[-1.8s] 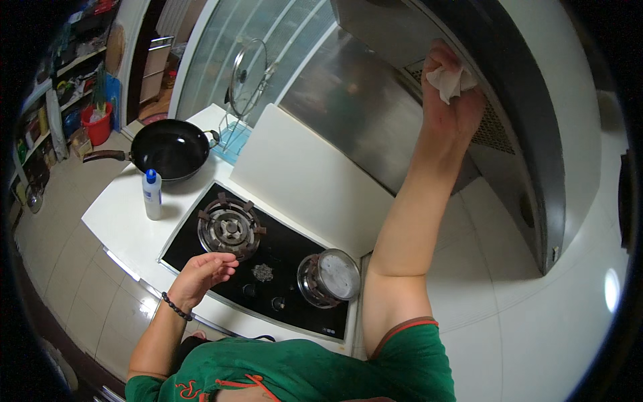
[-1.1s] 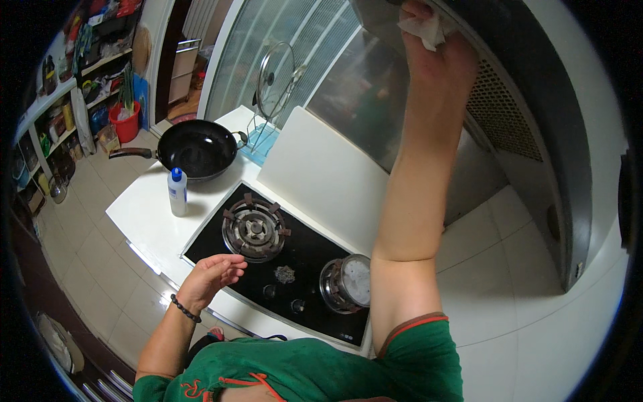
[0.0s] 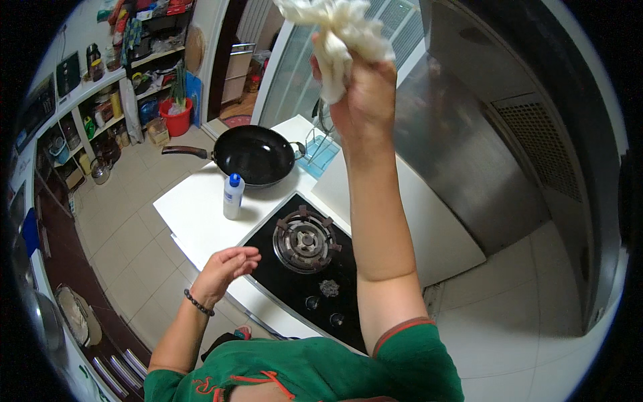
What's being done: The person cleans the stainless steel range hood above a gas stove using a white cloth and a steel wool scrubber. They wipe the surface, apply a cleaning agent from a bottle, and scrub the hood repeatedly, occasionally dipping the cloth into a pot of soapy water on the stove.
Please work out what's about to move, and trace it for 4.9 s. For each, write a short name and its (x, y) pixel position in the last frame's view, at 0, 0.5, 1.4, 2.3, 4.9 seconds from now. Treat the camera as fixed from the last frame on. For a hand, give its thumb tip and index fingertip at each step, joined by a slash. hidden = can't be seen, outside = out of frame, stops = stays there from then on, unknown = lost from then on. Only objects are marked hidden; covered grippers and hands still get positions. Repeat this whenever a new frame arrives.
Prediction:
white cloth: (337, 35) (369, 158) hidden (381, 3) (313, 282)
left hand: (244, 254)/(253, 249) (351, 179)/(354, 161) outside outside (307, 288)/(306, 281)
right hand: (343, 40)/(339, 19) (375, 156)/(380, 136) (526, 63)/(531, 61) (388, 11)/(392, 7) (321, 302)/(320, 287)

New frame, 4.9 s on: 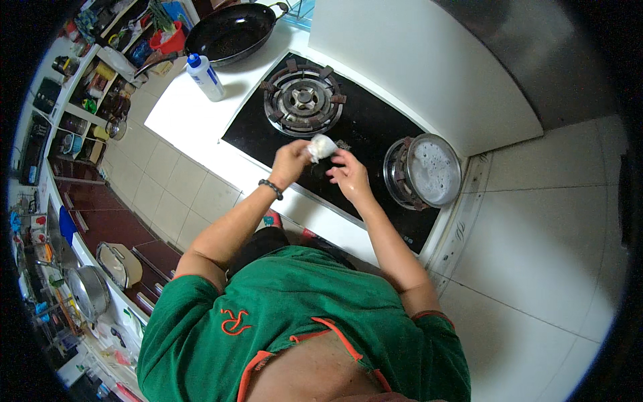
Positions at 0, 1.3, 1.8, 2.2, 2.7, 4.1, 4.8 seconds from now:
white cloth: (320, 148) (323, 152) (336, 154) (347, 155) (350, 147) (204, 141) (188, 119)
steel wool scrubber: (343, 147) (456, 168) (483, 163) (456, 164) (467, 164) hidden (252, 132)
detergent bottle with blue cap: (206, 77) (206, 77) (206, 77) (206, 77) (206, 77) (206, 77) (212, 92)
left hand: (313, 156)/(313, 148) (320, 153)/(317, 155) (333, 156)/(330, 157) (343, 156)/(340, 158) (344, 150)/(349, 138) (197, 136)/(199, 132) (190, 125)/(187, 115)
right hand: (332, 172)/(330, 153) (454, 167)/(456, 158) (481, 161)/(486, 152) (459, 160)/(464, 154) (462, 164)/(466, 158) (236, 124)/(238, 103) (215, 97)/(197, 91)

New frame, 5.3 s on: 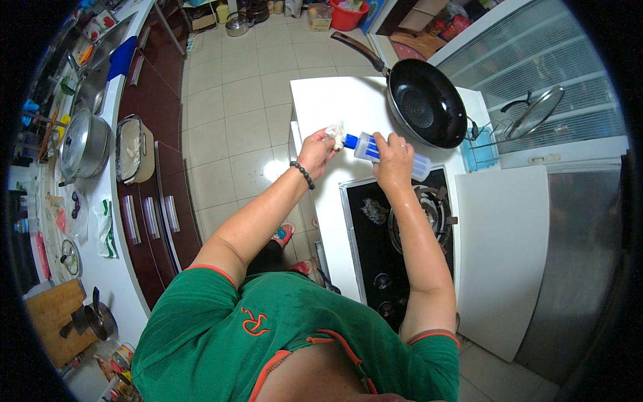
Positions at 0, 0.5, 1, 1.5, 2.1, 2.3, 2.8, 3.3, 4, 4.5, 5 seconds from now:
white cloth: (336, 136) (367, 146) (463, 173) (560, 260) hidden hidden hidden hidden hidden (384, 194) (340, 155)
steel wool scrubber: (374, 211) (374, 211) (374, 211) (374, 211) (374, 211) (374, 211) (374, 211) (374, 211) (374, 211) (402, 195) (442, 172)
detergent bottle with blue cap: (388, 156) (394, 140) (415, 173) stops
left hand: (335, 142)/(340, 131) (363, 146)/(365, 143) (440, 157)/(446, 129) unknown
right hand: (381, 157)/(378, 137) (377, 151)/(400, 135) (454, 172)/(458, 159) unknown

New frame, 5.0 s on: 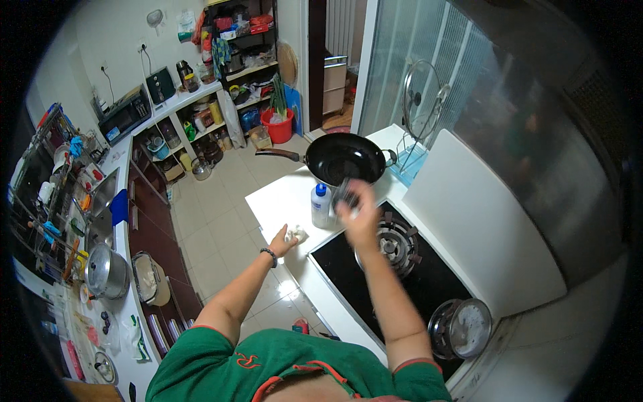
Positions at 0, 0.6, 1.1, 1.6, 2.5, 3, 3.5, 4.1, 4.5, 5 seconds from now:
steel wool scrubber: (346, 197) hidden hidden (490, 32) (482, 29) hidden hidden hidden (551, 93) (573, 170)
left hand: (298, 237)/(285, 224) outside outside outside outside outside outside outside outside outside
right hand: (345, 209)/(352, 190) outside outside (489, 3)/outside outside (502, 3)/outside outside outside (556, 89)/(566, 80) (582, 182)/(587, 167)

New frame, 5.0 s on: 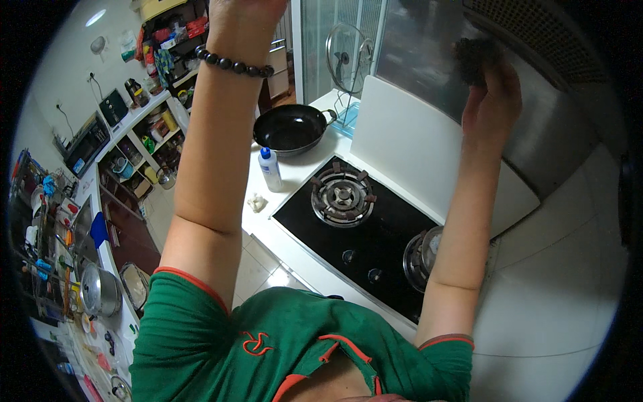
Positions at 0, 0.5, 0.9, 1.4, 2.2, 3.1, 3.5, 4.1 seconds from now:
white cloth: (257, 203) (257, 203) (257, 203) (257, 203) (257, 203) (257, 203) (283, 168) (399, 39)
steel wool scrubber: (475, 58) outside outside outside outside (332, 108) (284, 212) (273, 201)
left hand: outside (260, 57)/(271, 52) (226, 156)/(231, 155) (222, 162)/(227, 160) (218, 160)/(223, 160) (231, 197)/(233, 195) (268, 213)/(264, 202) (289, 215)/(288, 194)
right hand: (485, 62)/(491, 52) outside outside outside outside (331, 103)/(337, 94) (280, 211)/(287, 206) (414, 65)/(418, 48)

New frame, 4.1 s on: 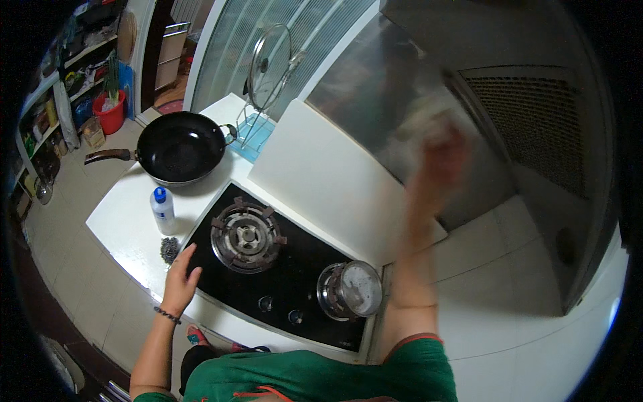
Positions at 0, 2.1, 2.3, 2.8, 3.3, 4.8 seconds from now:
white cloth: (427, 119) hidden hidden (520, 76) (488, 78) (218, 264)
steel wool scrubber: (170, 249) (170, 249) (170, 249) (170, 249) (170, 249) (195, 249)
left hand: (199, 273)/(194, 247) (212, 296)/(212, 286) (207, 294)/(209, 285) (219, 290)/(221, 281) (243, 299)/(245, 291) (195, 258)/(188, 240)
right hand: (405, 134)/(418, 117) outside outside (511, 84)/(516, 71) (501, 80)/(507, 71) (222, 276)/(218, 250)

